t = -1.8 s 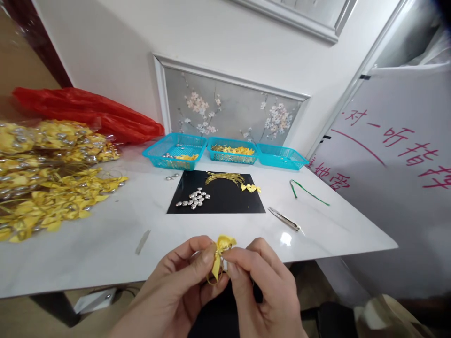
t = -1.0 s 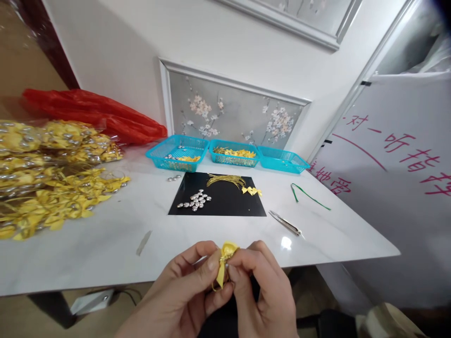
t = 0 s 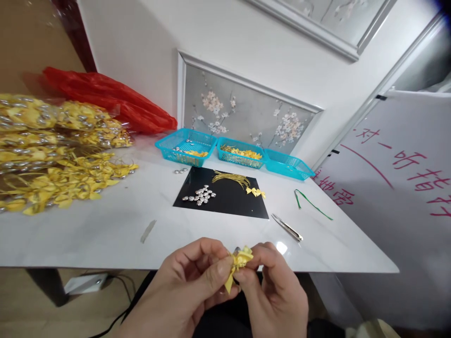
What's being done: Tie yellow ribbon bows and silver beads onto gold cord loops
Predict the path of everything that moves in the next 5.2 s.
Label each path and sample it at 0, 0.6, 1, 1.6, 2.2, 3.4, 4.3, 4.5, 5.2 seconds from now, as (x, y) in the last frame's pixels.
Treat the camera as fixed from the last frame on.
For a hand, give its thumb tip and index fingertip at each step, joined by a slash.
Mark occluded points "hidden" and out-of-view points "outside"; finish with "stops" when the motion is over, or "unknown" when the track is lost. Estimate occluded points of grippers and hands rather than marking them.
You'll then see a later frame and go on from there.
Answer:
yellow ribbon bow with silver bead and gold cord loop: (237, 260) (230, 248) (227, 244) (219, 243) (232, 244) (230, 244) (232, 244) (234, 240) (222, 242)
left hand: (238, 262)/(226, 261) (230, 245)/(221, 250) (227, 243)/(221, 249) (220, 239)/(213, 241) (214, 249)/(214, 233) (219, 236)/(221, 243) (220, 243)/(215, 230) (210, 228)/(218, 224) (223, 238)/(218, 232)
right hand: (240, 263)/(239, 275) (251, 255)/(246, 252) (249, 253)/(236, 273) (312, 250)/(304, 260) (242, 239)/(248, 264) (240, 226)/(239, 249) (240, 230)/(240, 265) (243, 233)/(246, 267) (283, 236)/(269, 220)

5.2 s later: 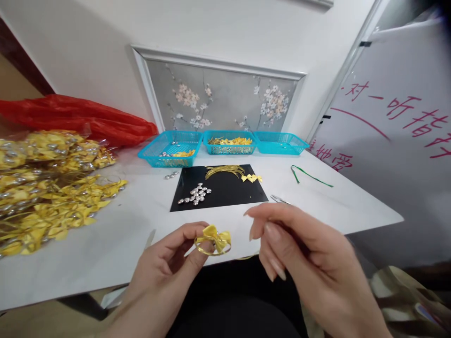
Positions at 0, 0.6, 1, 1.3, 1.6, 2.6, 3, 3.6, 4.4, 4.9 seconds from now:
yellow ribbon bow with silver bead and gold cord loop: (214, 241) (209, 242) (209, 243) (211, 245) (218, 243) (230, 260) (220, 251) (219, 261) (218, 261) (220, 266)
left hand: (212, 239)/(210, 231) (208, 242)/(205, 238) (194, 241)/(193, 231) (212, 252)/(215, 244) (213, 246)/(216, 245) unknown
right hand: (266, 224)/(247, 213) (229, 226)/(225, 234) (229, 240)/(227, 252) (230, 239)/(229, 254) (243, 223)/(224, 217) (184, 279)/(143, 293) (209, 289)/(198, 288) (241, 246)/(225, 260) (237, 250)/(226, 266) (239, 248)/(224, 265)

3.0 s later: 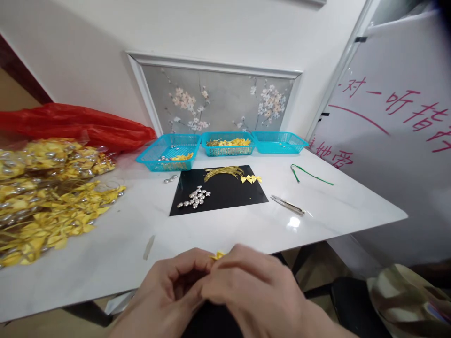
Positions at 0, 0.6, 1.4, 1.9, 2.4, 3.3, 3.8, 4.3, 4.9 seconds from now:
yellow ribbon bow with silver bead and gold cord loop: (218, 256) (218, 266) (216, 267) (219, 271) (219, 271) (221, 263) (221, 265) (218, 263) (212, 266)
left hand: (229, 276)/(228, 282) (217, 270)/(218, 286) (214, 271)/(215, 283) (215, 270)/(215, 289) (218, 268)/(225, 282) (214, 268)/(215, 288) (214, 271)/(209, 292) (217, 274)/(216, 291) (218, 263)/(213, 265)
right hand: (207, 297)/(196, 296) (240, 250)/(224, 265) (236, 255)/(225, 271) (238, 253)/(223, 270) (229, 263)/(217, 276) (247, 216)/(248, 234) (248, 219)/(244, 218) (222, 262)/(230, 269) (238, 231)/(214, 214)

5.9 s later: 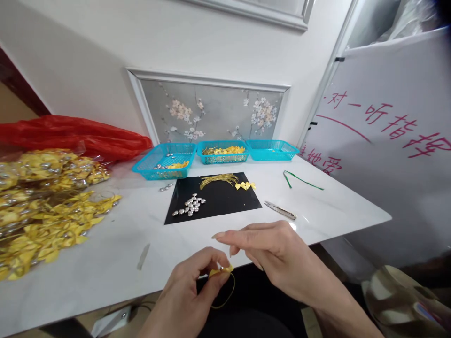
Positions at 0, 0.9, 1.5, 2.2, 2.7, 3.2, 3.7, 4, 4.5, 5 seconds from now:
yellow ribbon bow with silver bead and gold cord loop: (222, 272) (208, 275) (212, 260) (234, 213) (246, 207) (243, 203) (244, 200) stops
metal thread snips: (280, 210) (279, 209) (278, 208) (256, 221) (263, 213) (259, 208) stops
left hand: (225, 265)/(222, 279) (211, 275)/(206, 284) (218, 263)/(210, 257) (241, 219)/(232, 211) (252, 212)/(242, 206) (247, 206)/(241, 198) (249, 203)/(243, 196) stops
right hand: (248, 245)/(210, 241) (257, 199)/(242, 177) (272, 208)/(275, 206) (261, 217)/(248, 227) (266, 211)/(255, 221) (257, 204)/(250, 216) (262, 203)/(253, 208) stops

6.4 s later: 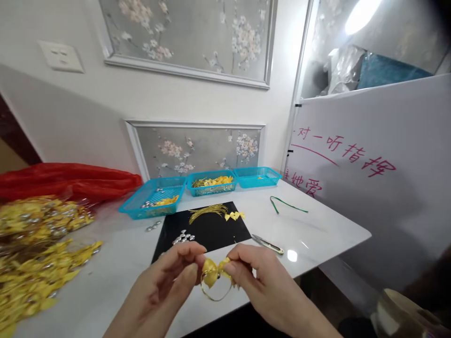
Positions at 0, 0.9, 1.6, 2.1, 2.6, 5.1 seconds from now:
yellow ribbon bow with silver bead and gold cord loop: (217, 271) (196, 276) (208, 263) (203, 271) (202, 273) (198, 266)
right hand: (226, 262)/(232, 283) (210, 281)/(210, 298) (218, 256)/(220, 269) (215, 262)/(214, 274) (218, 276)/(213, 289) (213, 278)/(212, 267)

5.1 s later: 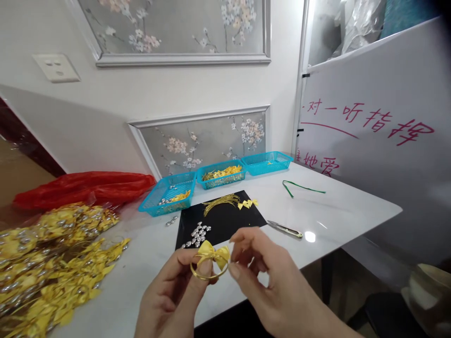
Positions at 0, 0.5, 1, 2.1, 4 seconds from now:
yellow ribbon bow with silver bead and gold cord loop: (213, 256) (213, 255) (226, 277) (221, 286) (194, 304)
right hand: (229, 267)/(227, 256) (234, 258)/(229, 273) (233, 254)/(220, 276) (227, 272)/(235, 291) (239, 280)/(227, 282)

